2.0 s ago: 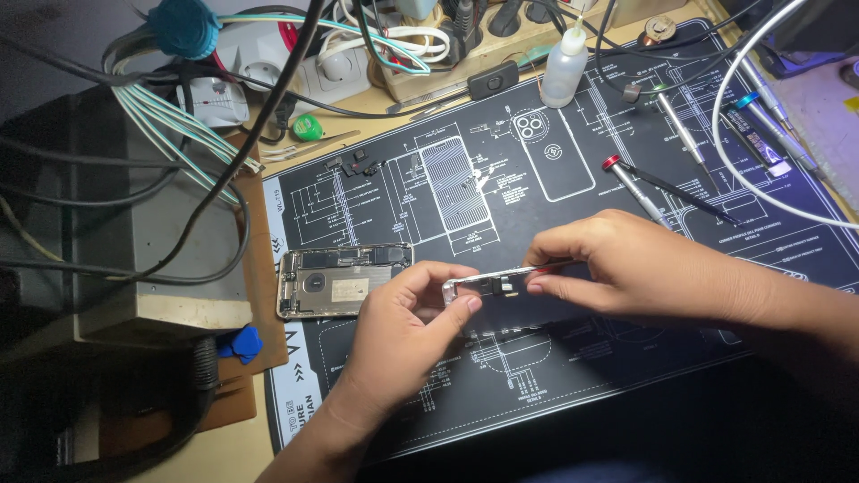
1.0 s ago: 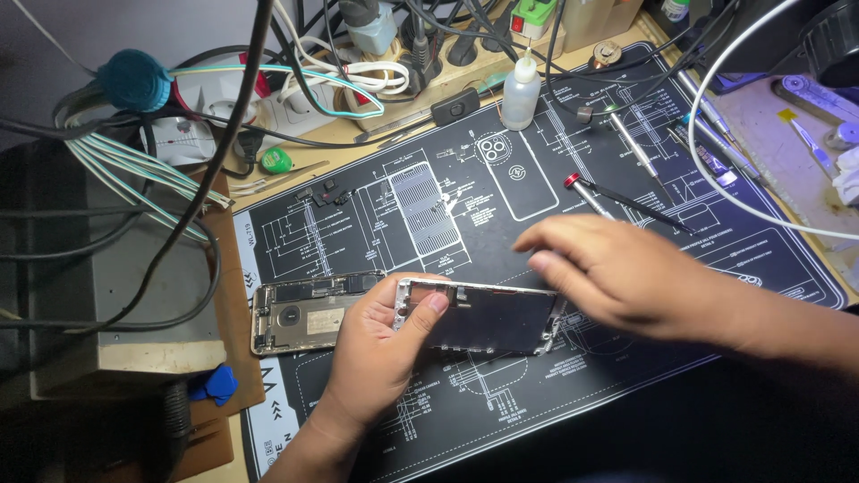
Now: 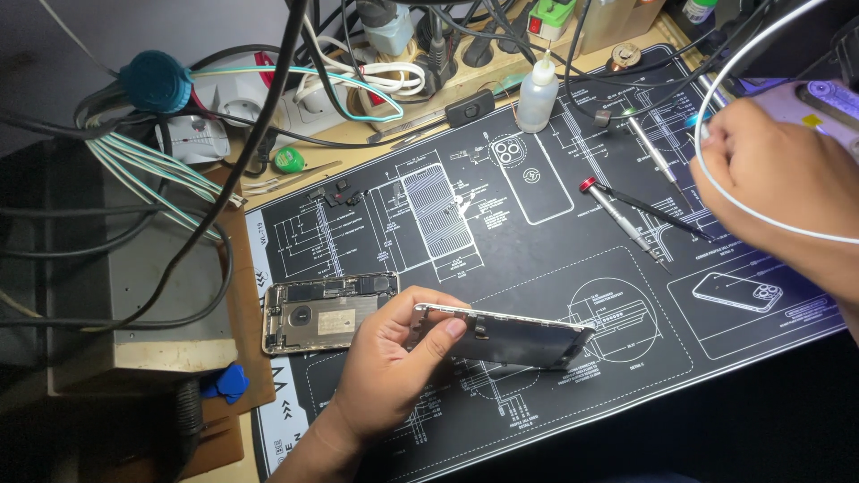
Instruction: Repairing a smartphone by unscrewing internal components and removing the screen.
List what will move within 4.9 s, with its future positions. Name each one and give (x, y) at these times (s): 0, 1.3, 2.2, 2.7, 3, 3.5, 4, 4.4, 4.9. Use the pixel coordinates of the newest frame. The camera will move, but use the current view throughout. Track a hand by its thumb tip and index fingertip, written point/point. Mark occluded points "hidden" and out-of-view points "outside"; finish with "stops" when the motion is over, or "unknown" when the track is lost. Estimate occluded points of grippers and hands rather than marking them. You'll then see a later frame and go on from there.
phone screen assembly: (505, 337) (498, 345) (498, 370) (499, 367) (500, 360) (496, 349) stops
blue-capped precision screwdriver: (711, 138) (535, 154) (481, 188) (486, 191) (482, 196) (489, 192) (494, 186) stops
left hand: (460, 324)/(465, 316) (450, 338)/(460, 332) (427, 359)/(449, 353) (429, 355)/(452, 350) (435, 346)/(452, 343) (437, 342)/(442, 336) stops
right hand: (712, 142)/(719, 152) (520, 163)/(560, 95) (481, 202)/(497, 150) (478, 202)/(491, 138) (473, 207)/(484, 142) (477, 202)/(491, 136) (492, 192)/(501, 132) (489, 194)/(501, 130) (483, 197)/(499, 131)

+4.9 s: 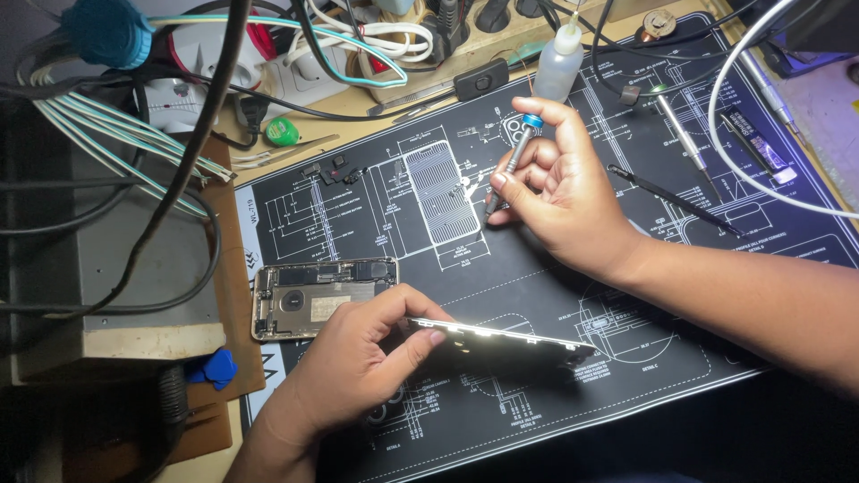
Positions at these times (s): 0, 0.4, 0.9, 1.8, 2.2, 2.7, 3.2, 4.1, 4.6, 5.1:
blue-capped precision screwdriver: (509, 169) (509, 167) (510, 168) (512, 236) (541, 201) (557, 162) (506, 194) (498, 195) (499, 196) (505, 196)
right hand: (494, 180)/(515, 106) (495, 177)/(518, 104) (494, 179)/(520, 103) (490, 241)/(482, 233) (520, 204)/(504, 206) (556, 151)/(525, 154) (504, 193)/(492, 194) (496, 194)/(483, 197) (498, 194)/(483, 196) (506, 190)/(492, 196)

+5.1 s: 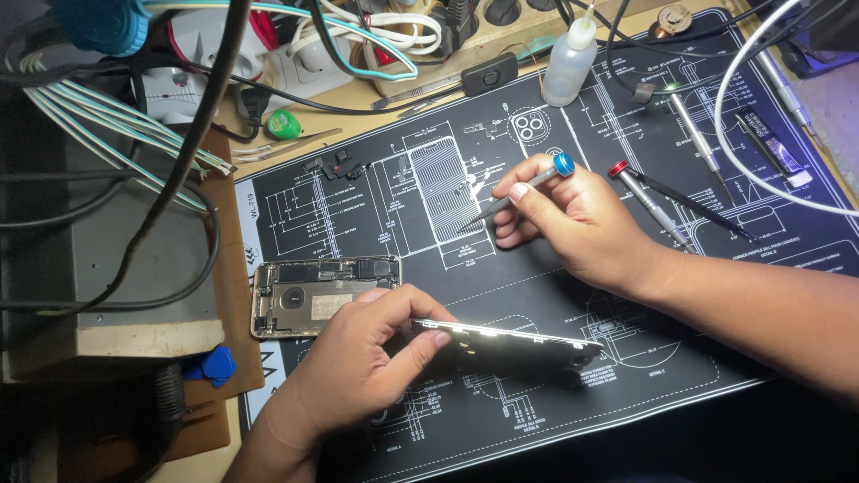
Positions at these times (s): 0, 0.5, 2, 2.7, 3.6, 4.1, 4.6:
right hand: (513, 190)/(499, 196) (512, 197)/(501, 201) (507, 186)/(509, 200) (507, 186)/(509, 200) (509, 186)/(511, 194) stops

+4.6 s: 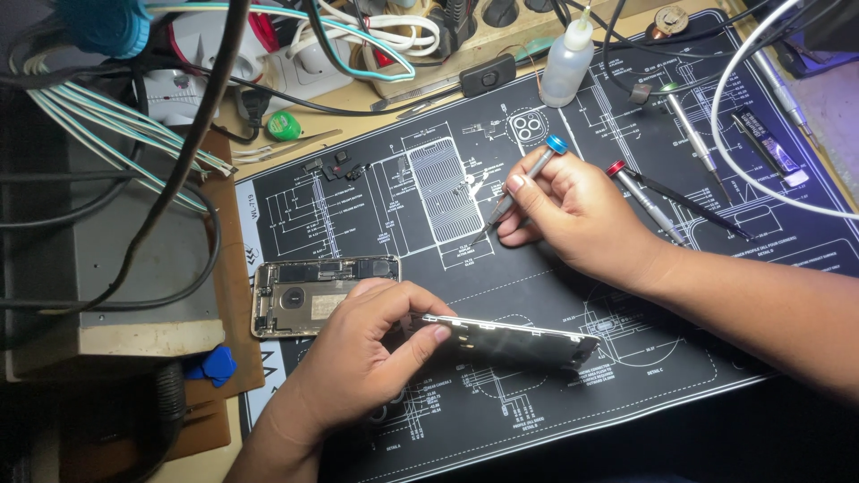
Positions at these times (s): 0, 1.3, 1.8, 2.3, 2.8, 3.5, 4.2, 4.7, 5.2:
right hand: (511, 183)/(511, 191) (514, 177)/(517, 190) (515, 181)/(520, 191) (500, 191)/(519, 189) (518, 184)/(529, 120) (517, 182)/(540, 106) stops

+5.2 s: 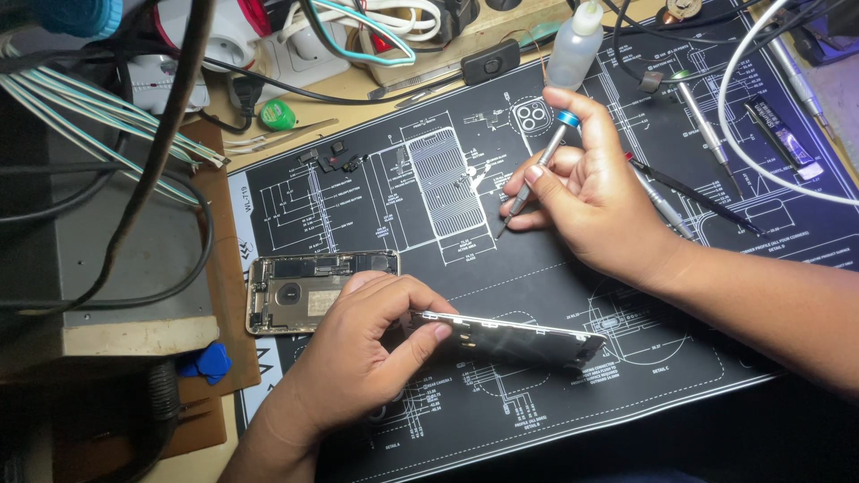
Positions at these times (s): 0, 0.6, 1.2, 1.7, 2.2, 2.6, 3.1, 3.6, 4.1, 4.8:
phone screen assembly: (510, 338) (509, 337) (512, 343) (518, 347) (516, 345) (516, 345) (528, 352) stops
blue-capped precision screwdriver: (534, 176) (534, 176) (557, 176) (554, 234) (546, 238) (541, 237) (516, 243) (521, 249) (518, 252) (511, 264)
left hand: (444, 328)/(448, 327) (443, 328)/(447, 326) (451, 334)/(452, 327) (466, 323)/(475, 316) (466, 324)/(475, 315) (465, 324)/(474, 315) (472, 328)/(480, 323) (478, 330)/(484, 329) (477, 330)/(482, 324) (474, 327)/(479, 322)
right hand: (527, 172)/(546, 98) (528, 172)/(546, 98) (547, 185)/(587, 83) (550, 239)/(588, 123) (542, 242)/(576, 133) (534, 248)/(560, 132) (507, 273)/(520, 154) (503, 282)/(525, 162) (515, 278)/(521, 172) (503, 297)/(519, 193)

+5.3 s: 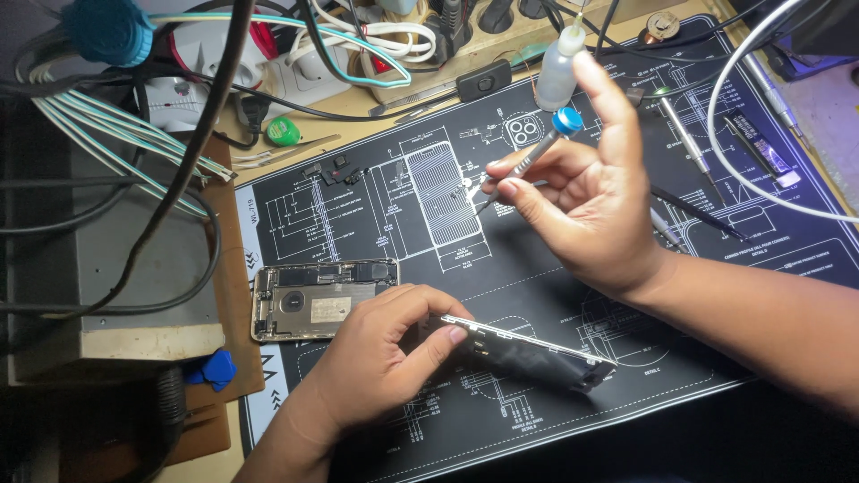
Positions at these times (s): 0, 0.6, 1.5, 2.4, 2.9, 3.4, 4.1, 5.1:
phone screen assembly: (526, 354) (524, 353) (524, 354) (524, 355) (523, 355) (523, 353) (490, 344) (466, 325)
blue-capped precision screwdriver: (523, 165) (485, 176) (494, 169) (495, 171) (495, 172) (496, 170) (566, 184) (551, 220)
left hand: (456, 331)/(464, 325) (456, 333)/(463, 326) (458, 332)/(464, 326) (457, 334)/(464, 327) (457, 334)/(464, 328) (457, 333)/(466, 327) (462, 341)/(436, 325) (438, 323)/(412, 314)
right hand: (503, 189)/(580, 69) (478, 192)/(493, 137) (487, 183)/(505, 120) (487, 184)/(506, 116) (486, 184)/(505, 115) (488, 182)/(508, 110) (551, 205)/(601, 94) (541, 238)/(557, 130)

